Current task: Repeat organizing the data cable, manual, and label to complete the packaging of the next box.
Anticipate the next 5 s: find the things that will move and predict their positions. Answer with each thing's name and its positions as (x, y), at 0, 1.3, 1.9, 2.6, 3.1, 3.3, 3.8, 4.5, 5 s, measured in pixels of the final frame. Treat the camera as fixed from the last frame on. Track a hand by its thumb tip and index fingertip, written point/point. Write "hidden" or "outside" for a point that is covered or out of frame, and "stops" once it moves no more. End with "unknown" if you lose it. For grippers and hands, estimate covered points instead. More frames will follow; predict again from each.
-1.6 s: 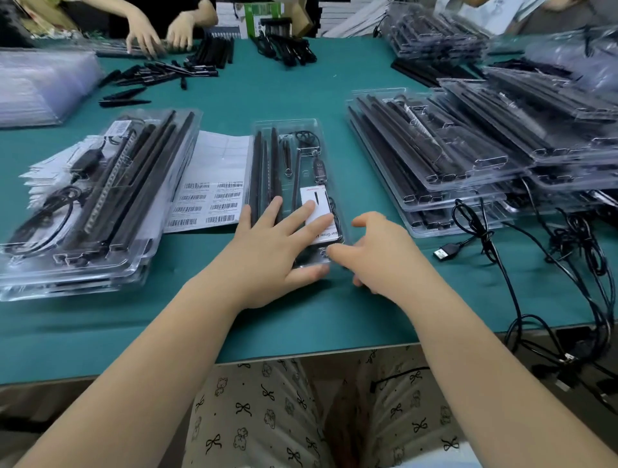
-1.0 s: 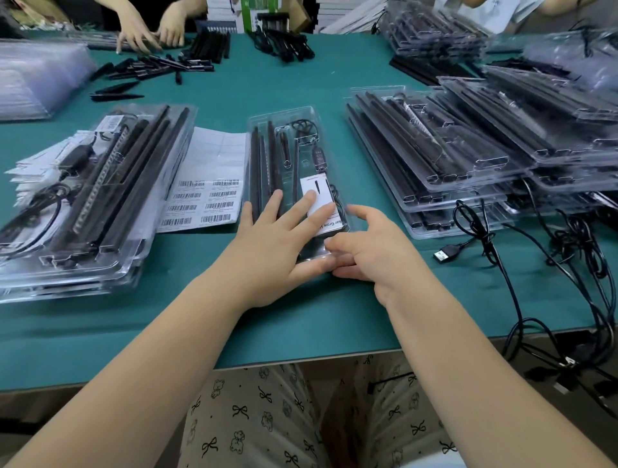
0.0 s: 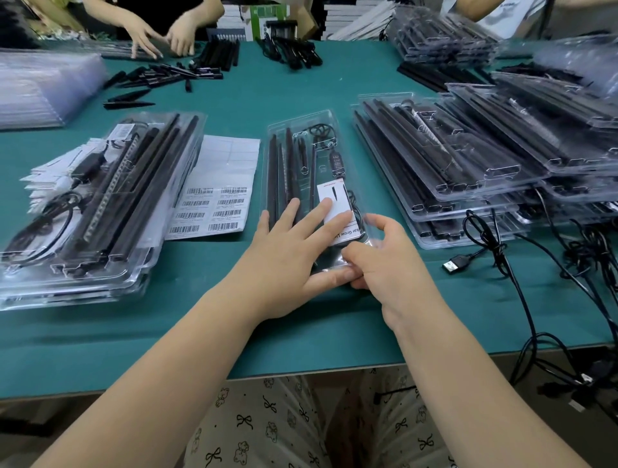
clear blister pack with black light rods: (311, 191) (281, 186) (315, 215) (309, 216) stops
white barcode sticker sheet: (216, 188) (216, 188) (216, 188) (234, 157) (225, 144) (215, 143) (232, 183) (229, 195) (245, 209)
left hand: (355, 271)/(349, 210) (258, 219)/(261, 210) (295, 243)/(276, 232) (237, 186)/(233, 174) (220, 170)/(221, 181) (206, 142)/(203, 118) (264, 207)/(223, 173) (254, 220)/(235, 177) (247, 175)/(248, 145)
right hand: (345, 248)/(357, 212) (291, 185)/(299, 193) (306, 206)/(338, 212) (309, 206)/(319, 189) (280, 268)/(270, 222) (280, 267)/(271, 223) (290, 231)/(284, 213) (292, 233)/(282, 215) (287, 227)/(274, 173)

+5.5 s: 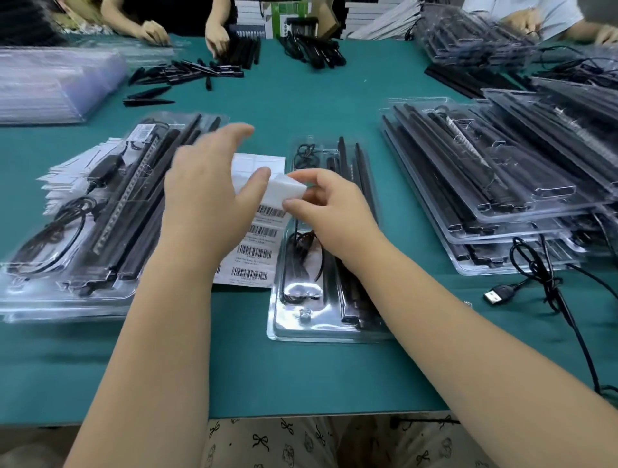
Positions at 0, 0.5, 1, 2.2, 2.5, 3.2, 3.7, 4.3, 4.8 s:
white barcode sticker sheet: (258, 220) (247, 209) (248, 211) (235, 207) stops
small barcode label: hidden (274, 200) (276, 205) (353, 178) (325, 144) (314, 161) (313, 164) (309, 164) (313, 161)
left hand: (263, 165)/(249, 126) (252, 181)/(252, 201) (273, 191)/(274, 207) (344, 220)/(324, 187) (351, 227)/(329, 193) (353, 230)/(331, 196) stops
right hand: (284, 201)/(286, 175) (289, 194)/(288, 178) (279, 203)/(280, 193) (365, 169)/(364, 170) (328, 127)/(332, 137) (320, 144)/(330, 155) (312, 147)/(331, 146) (298, 170)/(311, 147) (316, 148)/(331, 138)

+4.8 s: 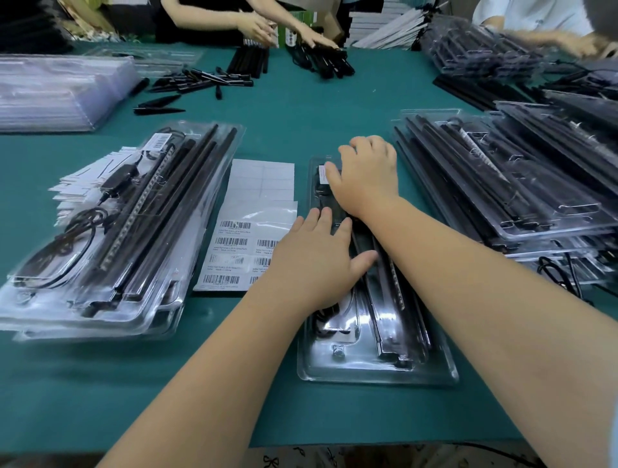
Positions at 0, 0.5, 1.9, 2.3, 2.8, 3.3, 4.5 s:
clear blister pack with black light rods: (363, 262) (363, 262) (375, 252) (369, 246) (246, 182) (144, 200) (132, 196)
small barcode label: (323, 175) (323, 175) (341, 160) (340, 154) (231, 57) (155, 115) (157, 123)
left hand: (372, 247)/(347, 209) (346, 227)/(342, 219) (360, 274)/(341, 272) (336, 269)/(326, 255) (175, 209)/(186, 197) (61, 212)/(66, 187) (266, 161)/(267, 138)
right hand: (329, 160)/(344, 151) (367, 249)/(355, 226) (371, 314)/(361, 235) (367, 291)/(368, 231) (251, 237)/(306, 158) (125, 240)/(192, 183) (284, 215)/(302, 172)

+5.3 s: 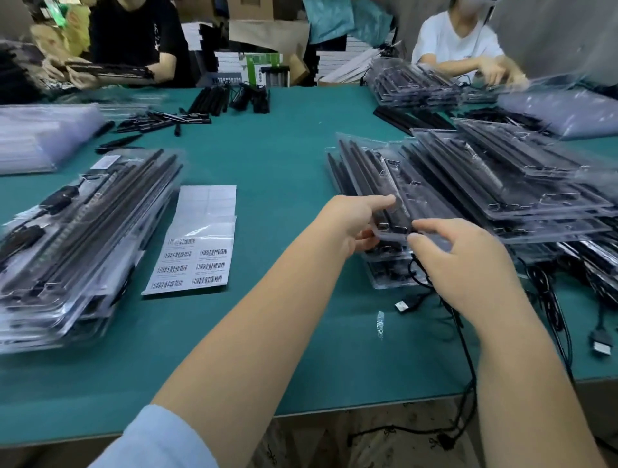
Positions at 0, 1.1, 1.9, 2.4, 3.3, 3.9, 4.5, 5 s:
clear blister pack with black light rods: (396, 188) (228, 205) (245, 223) (226, 223) stops
black USB cable: (439, 290) (298, 293) (319, 260) (262, 273) (238, 249) (236, 243) (253, 237) (257, 233)
left hand: (394, 205)/(385, 212) (209, 234)/(215, 238) (225, 241)/(214, 224) (280, 274)/(287, 270) (244, 224)/(257, 230) (246, 231)/(260, 243) (266, 243)/(259, 263) (266, 241)/(281, 243)
right hand: (413, 232)/(410, 215) (294, 297)/(317, 315) (329, 256)/(317, 243) (264, 259)/(282, 230) (275, 293)/(258, 273) (320, 275)/(313, 255) (295, 234)/(291, 224) (256, 246)/(258, 244)

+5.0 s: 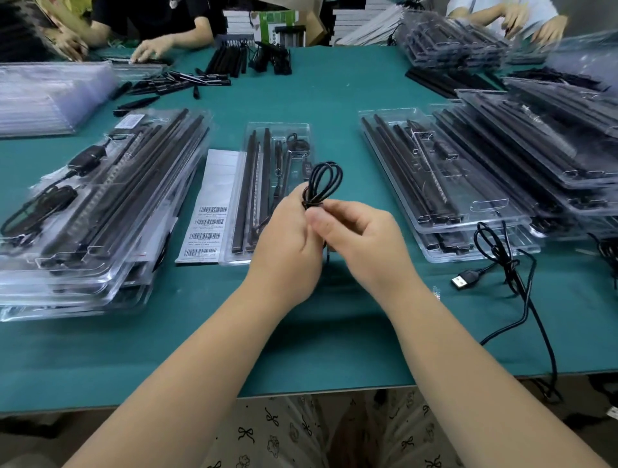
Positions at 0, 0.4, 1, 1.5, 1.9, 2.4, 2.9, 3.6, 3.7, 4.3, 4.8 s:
clear blister pack with black light rods: (275, 188) (275, 188) (275, 188) (294, 187) (293, 189) (297, 191) (292, 190) (284, 190) (284, 190) (280, 184) (281, 185)
black USB cable: (319, 195) (349, 216) (369, 223) (327, 224) (330, 219) (329, 215) (328, 215) (320, 216) (320, 216) (317, 205) (319, 205)
left hand: (317, 207)/(330, 210) (322, 221)/(329, 189) (320, 243)/(319, 208) (319, 217)/(329, 187) (339, 246)/(340, 203) (329, 248)/(333, 206) (322, 238)/(326, 210) (310, 238)/(325, 205) (305, 237)/(324, 205) (299, 221)/(300, 208) (302, 223)/(307, 195)
right hand: (309, 212)/(305, 210) (347, 195)/(337, 210) (369, 197)/(359, 210) (324, 206)/(331, 215) (328, 204)/(328, 210) (339, 218)/(327, 205) (333, 247)/(331, 210) (327, 225)/(328, 208) (327, 225)/(326, 205) (317, 222)/(321, 214) (314, 215)/(320, 189)

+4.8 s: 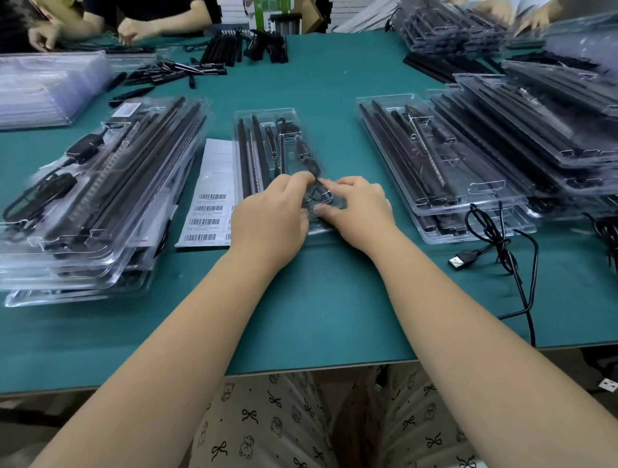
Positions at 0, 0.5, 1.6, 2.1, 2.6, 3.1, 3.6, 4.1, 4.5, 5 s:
clear blister pack with black light rods: (279, 172) (290, 176) (290, 176) (290, 176) (290, 176) (290, 176) (290, 176) (290, 176) (290, 176) (294, 167)
small white folded manual: hidden hidden hidden hidden hidden (60, 143) (23, 91) (326, 181) (364, 175) (346, 194)
left hand: (301, 209)/(305, 181) (344, 227)/(322, 210) (75, 171)/(71, 179) (65, 182)/(41, 188) (83, 156)/(58, 170) (58, 177)/(48, 171) (29, 93)/(22, 90) (328, 185)/(321, 167) (351, 251)/(328, 186) (326, 195)/(322, 165)
right hand: (312, 200)/(318, 175) (342, 189)/(335, 169) (348, 200)/(333, 184) (347, 197)/(331, 182) (347, 196)/(332, 181) (348, 198)/(332, 181) (348, 198)/(332, 181) (358, 174)/(337, 178) (374, 172)/(362, 173) (355, 193)/(342, 197)

